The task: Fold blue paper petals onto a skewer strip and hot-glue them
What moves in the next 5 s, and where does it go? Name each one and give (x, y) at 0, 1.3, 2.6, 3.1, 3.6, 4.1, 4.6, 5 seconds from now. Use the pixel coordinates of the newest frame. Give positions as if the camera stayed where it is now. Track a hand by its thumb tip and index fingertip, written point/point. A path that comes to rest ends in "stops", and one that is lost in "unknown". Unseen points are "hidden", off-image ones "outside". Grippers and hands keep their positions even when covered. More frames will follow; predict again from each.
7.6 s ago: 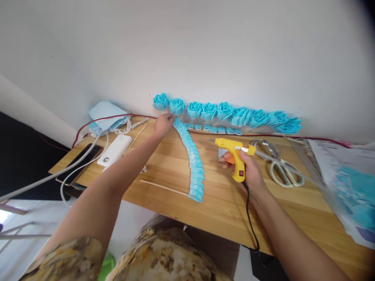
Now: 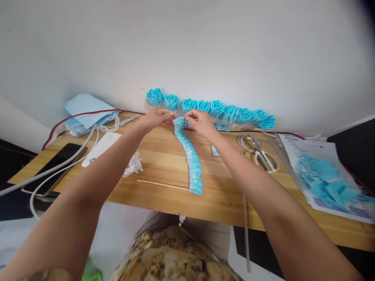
left hand: (177, 114)/(177, 120) (168, 116)/(164, 115) (163, 115)/(158, 115) (162, 118)/(159, 121) (163, 136)/(165, 143) (171, 189)/(172, 187) (170, 189)/(173, 190) (169, 189)/(172, 190)

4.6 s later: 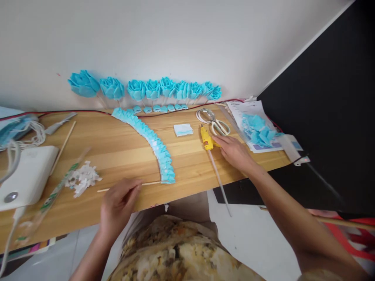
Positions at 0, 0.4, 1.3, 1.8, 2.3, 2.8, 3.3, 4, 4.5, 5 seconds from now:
white-handled scissors: (217, 125) (217, 126) (224, 129) (224, 136) (224, 136) (223, 130) (236, 134) (236, 148) stops
right hand: (223, 148)/(210, 138) (220, 133)/(220, 125) (225, 132)/(227, 124) (208, 121)/(208, 123) (204, 123)/(207, 123) (228, 132)/(225, 127) (239, 139)/(236, 131) (209, 126)/(207, 125) (206, 125)/(205, 125) (210, 116)/(209, 116)

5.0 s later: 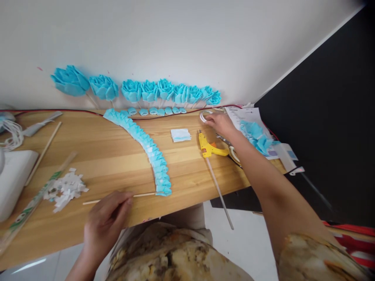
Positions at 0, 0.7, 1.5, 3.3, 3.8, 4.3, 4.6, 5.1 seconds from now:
yellow hot glue gun: (207, 147) (207, 147) (208, 144) (181, 149) (173, 167) (188, 161) (199, 183) (196, 191)
white-handled scissors: (233, 154) (226, 142) stops
left hand: (129, 200)/(131, 198) (129, 201)/(132, 196) (125, 200)/(132, 195) (136, 200)/(144, 198) (239, 203)/(241, 208) (240, 270)/(252, 261) (133, 218)/(141, 212) (125, 200)/(130, 197)
right hand: (208, 120)/(207, 120) (231, 147)/(227, 138) (216, 153)/(209, 137) (178, 155)/(170, 155) (178, 181)/(189, 163) (177, 174)/(173, 154) (191, 191)/(183, 172) (189, 201)/(181, 180)

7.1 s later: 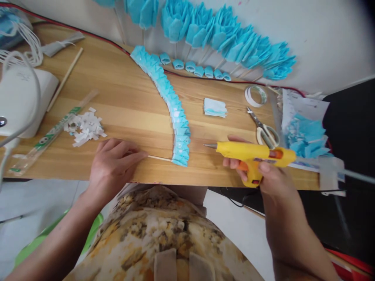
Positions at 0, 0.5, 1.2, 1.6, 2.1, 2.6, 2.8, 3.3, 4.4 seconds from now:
yellow hot glue gun: (254, 156) (220, 112) (216, 134) (214, 143) (212, 145) (214, 144) (213, 144) (212, 145) (226, 120)
left hand: (137, 155)/(147, 156) (142, 157)/(146, 153) (141, 157)/(145, 156) (141, 156)/(146, 157) (142, 155)/(145, 156) (143, 155)/(146, 157) (143, 155)/(145, 157) (143, 156)/(146, 157) (213, 173)/(223, 172)
right hand: (252, 162)/(225, 144) (218, 115)/(203, 108) (217, 143)/(197, 139) (213, 154)/(196, 149) (210, 157)/(196, 149) (211, 157)/(197, 150) (210, 159)/(196, 150) (208, 160)/(193, 149) (224, 129)/(208, 128)

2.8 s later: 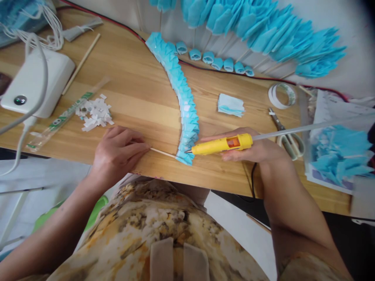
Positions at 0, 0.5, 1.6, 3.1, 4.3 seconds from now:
yellow hot glue gun: (224, 144) (223, 145) (243, 118) (231, 93) (242, 98)
left hand: (147, 147)/(150, 149) (147, 148)/(151, 150) (220, 176)/(232, 177) (251, 124)/(238, 120) (258, 132)/(247, 127)
right hand: (218, 160)/(203, 148) (216, 161)/(201, 148) (240, 127)/(220, 126) (306, 95)/(283, 104) (341, 101)/(308, 108)

